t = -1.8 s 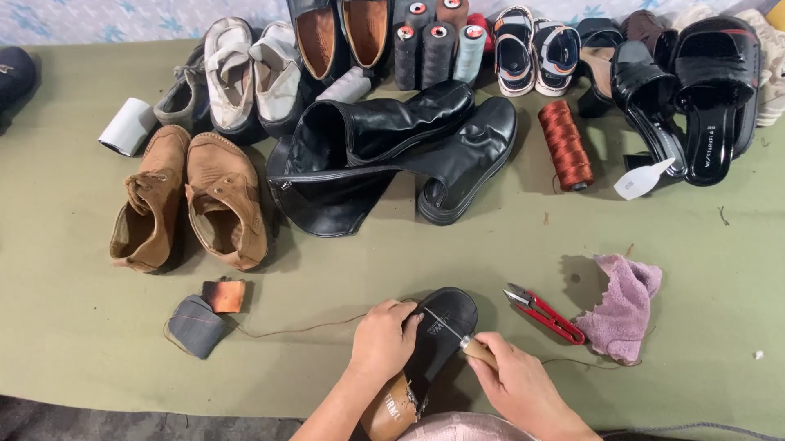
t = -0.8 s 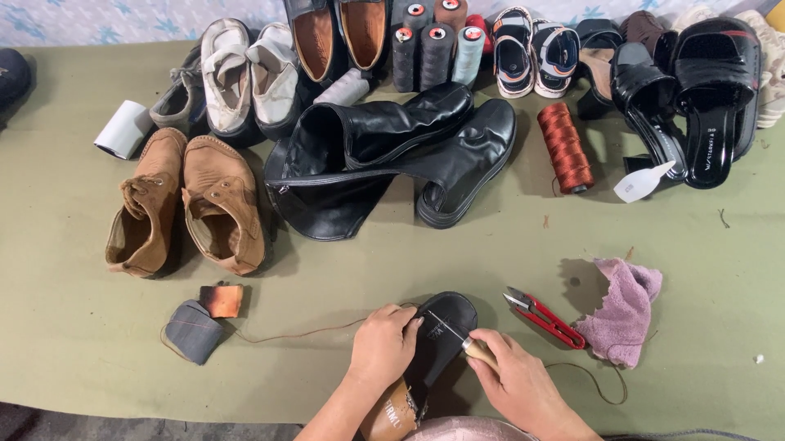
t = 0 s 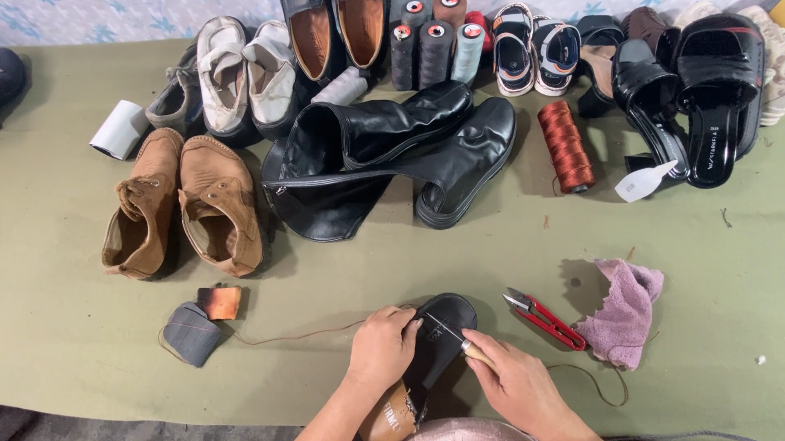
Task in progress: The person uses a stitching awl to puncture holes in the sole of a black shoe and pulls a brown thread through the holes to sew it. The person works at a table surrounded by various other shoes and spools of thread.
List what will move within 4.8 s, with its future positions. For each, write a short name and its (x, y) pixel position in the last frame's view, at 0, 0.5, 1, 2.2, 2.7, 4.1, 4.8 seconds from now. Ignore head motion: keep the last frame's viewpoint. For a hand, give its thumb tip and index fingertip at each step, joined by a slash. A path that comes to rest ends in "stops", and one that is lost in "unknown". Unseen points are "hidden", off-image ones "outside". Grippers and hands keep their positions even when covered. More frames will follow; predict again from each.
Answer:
wooden-handled stitching awl: (471, 349) (470, 348) (468, 348) (448, 330) (446, 332) (457, 345) (454, 342)
black slide sandal with tan strap: (424, 361) (425, 360) (424, 361) (427, 355) (427, 361) (412, 369) (410, 367)
length of brown thread: (337, 328) (337, 328) (337, 328) (337, 328) (337, 328) (340, 325) (349, 310)
left hand: (414, 322)/(415, 320) (415, 321)/(415, 318) (416, 321)/(415, 320) (418, 322)/(413, 309) (418, 322)/(414, 313) (411, 296)/(404, 286) (421, 292)/(414, 295)
right hand: (473, 362)/(465, 335) (473, 362)/(465, 335) (476, 362)/(463, 332) (461, 350)/(445, 326) (456, 348)/(440, 323) (460, 359)/(446, 332) (461, 359)/(447, 333)

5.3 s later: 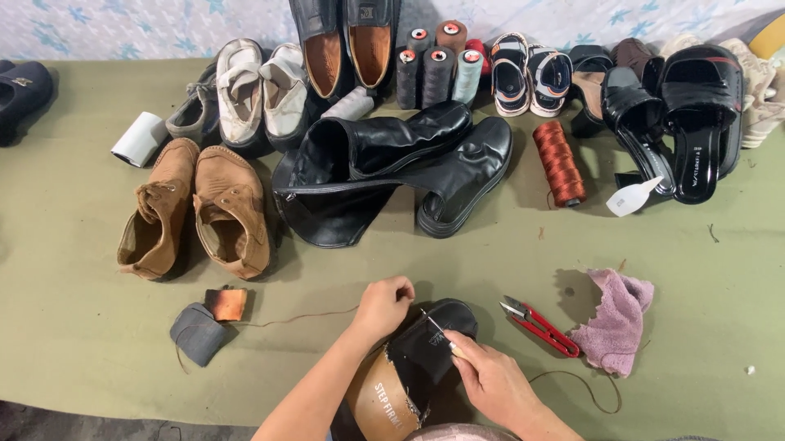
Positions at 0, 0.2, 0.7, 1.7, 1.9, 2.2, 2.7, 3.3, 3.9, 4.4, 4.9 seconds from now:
wooden-handled stitching awl: (454, 348) (454, 347) (454, 345) (457, 353) (462, 358) (463, 360) (462, 350) (467, 360) (474, 367) (473, 368) (482, 373)
black slide sandal with tan strap: (410, 369) (409, 368) (410, 367) (421, 374) (422, 375) (423, 376) (422, 374) (424, 373) stops
length of brown thread: (352, 310) (331, 317) (369, 303) (369, 303) (369, 303) (369, 303) (369, 303) (369, 303) (368, 324) stops
left hand: (399, 299)/(411, 303) (381, 303)/(389, 298) (422, 325)/(420, 288) (421, 327)/(411, 337) (423, 327)/(415, 331) (422, 327)/(415, 333) (422, 325)/(414, 335) (426, 326)/(417, 335) (426, 331)/(424, 319) (431, 325)/(429, 319) (442, 328)/(439, 321)
right hand: (460, 361)/(447, 335) (461, 361)/(448, 335) (461, 361)/(446, 335) (460, 365)/(448, 343) (465, 364)/(451, 347) (469, 375)/(457, 349) (476, 377)/(460, 347) (471, 368)/(460, 352) (478, 389)/(470, 355) (475, 383)/(470, 364) (482, 387)/(478, 366)

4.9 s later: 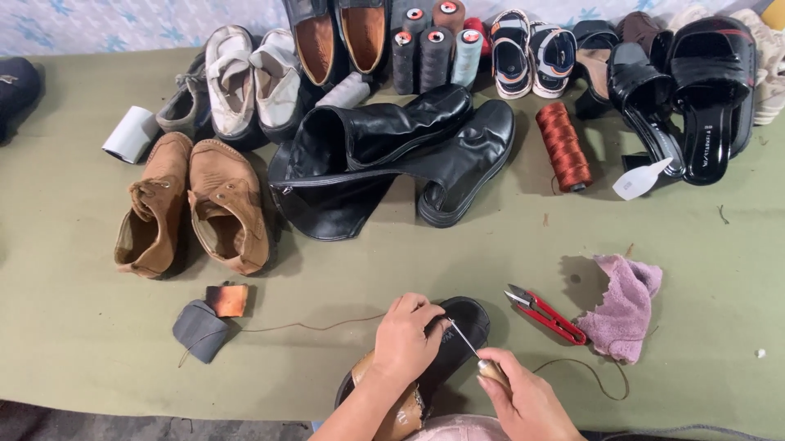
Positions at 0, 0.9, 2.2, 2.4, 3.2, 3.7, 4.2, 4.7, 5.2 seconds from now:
wooden-handled stitching awl: (485, 366) (487, 358) (512, 345) (533, 307) (502, 319) stops
black slide sandal with tan strap: (429, 371) (425, 373) (422, 371) (422, 370) (419, 371) (420, 371) (419, 373) (404, 374) (404, 374)
length of brown thread: (372, 317) (370, 320) (371, 320) (371, 320) (367, 319) (369, 319) (372, 320) (434, 298) (417, 308)
left hand: (443, 321)/(441, 314) (444, 314)/(444, 311) (441, 314)/(438, 326) (441, 314)/(443, 324) (428, 312)/(448, 311) (444, 319)/(454, 314) (450, 324)/(458, 322) (428, 297)/(425, 312) (366, 314)/(383, 293)
right hand: (485, 380)/(481, 358) (487, 371)/(480, 348) (512, 360)/(505, 330) (530, 320)/(530, 296) (462, 318)/(472, 324) (462, 310)/(459, 316) (469, 307)/(469, 316) (505, 334)/(503, 323) (520, 354)/(516, 363)

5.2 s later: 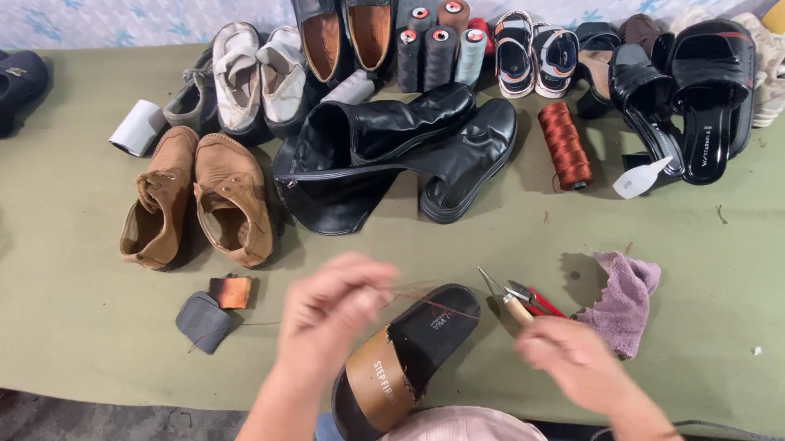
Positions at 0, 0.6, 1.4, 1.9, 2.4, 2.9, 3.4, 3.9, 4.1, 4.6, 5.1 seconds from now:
black slide sandal with tan strap: (407, 356) (414, 356) (408, 354) (410, 360) (413, 363) (414, 360) (420, 345) stops
length of brown thread: (423, 298) (362, 311) (409, 248) (421, 253) (424, 256) (423, 250) (425, 257) (422, 255) (422, 257) stops
left hand: (377, 296)/(393, 277) (432, 288)/(431, 299) (419, 277)/(400, 302) (431, 294)/(432, 302) (426, 282)/(427, 291) (422, 276)/(423, 289) stops
right hand: (523, 345)/(519, 354) (449, 324)/(451, 303) (453, 325)/(457, 329) (442, 358)/(443, 359) (432, 358)/(436, 362) (437, 337)/(446, 344) (440, 335)/(449, 344) (437, 339)/(445, 344) (441, 343)/(448, 348) (441, 348)/(447, 352) (444, 354)/(449, 357)

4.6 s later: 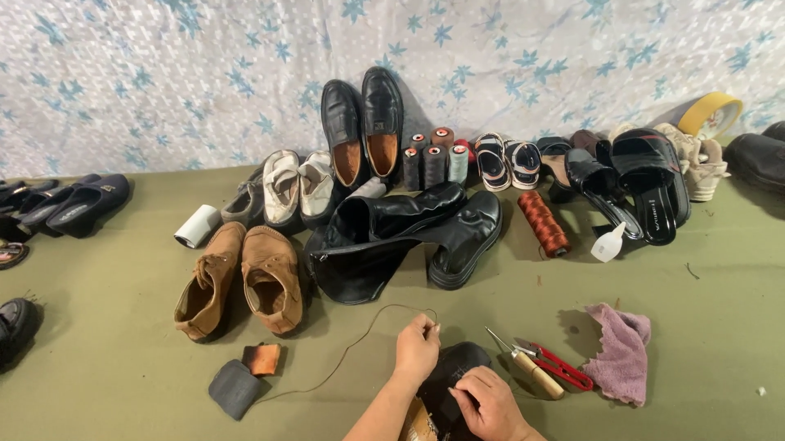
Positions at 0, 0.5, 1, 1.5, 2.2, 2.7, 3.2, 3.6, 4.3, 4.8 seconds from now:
length of brown thread: (432, 312) (429, 312) (424, 308) (425, 300) (422, 299) (419, 294) (408, 308) (412, 309) (387, 307) (414, 291)
left hand: (434, 328)/(432, 339) (431, 326)/(430, 339) (427, 323)/(429, 333) (425, 318)/(426, 331) (426, 318)/(425, 331) (411, 318)/(416, 328) (422, 327)/(418, 338) (425, 326)/(418, 336) (401, 317)/(402, 327) (412, 307)/(416, 318)
right hand: (454, 389)/(460, 395) (456, 390)/(461, 396) (463, 393)/(467, 399) (466, 384)/(477, 395) (459, 384)/(474, 395) (457, 378)/(473, 389) (588, 339)/(596, 325) (593, 336)/(608, 323) (593, 315)/(606, 324) (469, 368)/(475, 371)

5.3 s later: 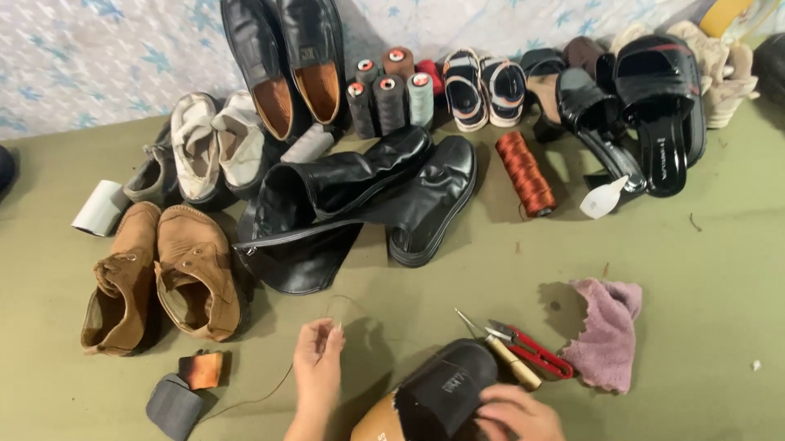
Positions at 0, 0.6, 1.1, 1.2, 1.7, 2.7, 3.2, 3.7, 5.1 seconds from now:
wooden-handled stitching awl: (497, 348) (495, 349) (535, 360) (577, 355) (483, 388) (477, 390) (472, 389) (459, 385) (451, 403)
black slide sandal with tan strap: (423, 407) (429, 419) (395, 385) (397, 384) (401, 382) (404, 369) (411, 364) (413, 359) (380, 434)
length of brown thread: (342, 298) (397, 326) (399, 321) (400, 320) (389, 320) (389, 320) (389, 320) (389, 320) (397, 321)
left hand: (339, 331)/(339, 328) (438, 396)/(435, 372) (412, 369)/(408, 355) (413, 368)/(414, 348) (418, 347)/(417, 334) (421, 347)/(420, 338) (421, 351)/(414, 345) (418, 352)/(414, 340) (402, 348)/(405, 343)
right hand: (485, 409)/(483, 409) (514, 377)/(496, 340) (534, 376)/(536, 333) (567, 372)/(574, 328) (477, 397)/(474, 367) (479, 394)/(466, 360) (475, 387)/(460, 359) (459, 378)/(446, 356) (441, 423)/(430, 394)

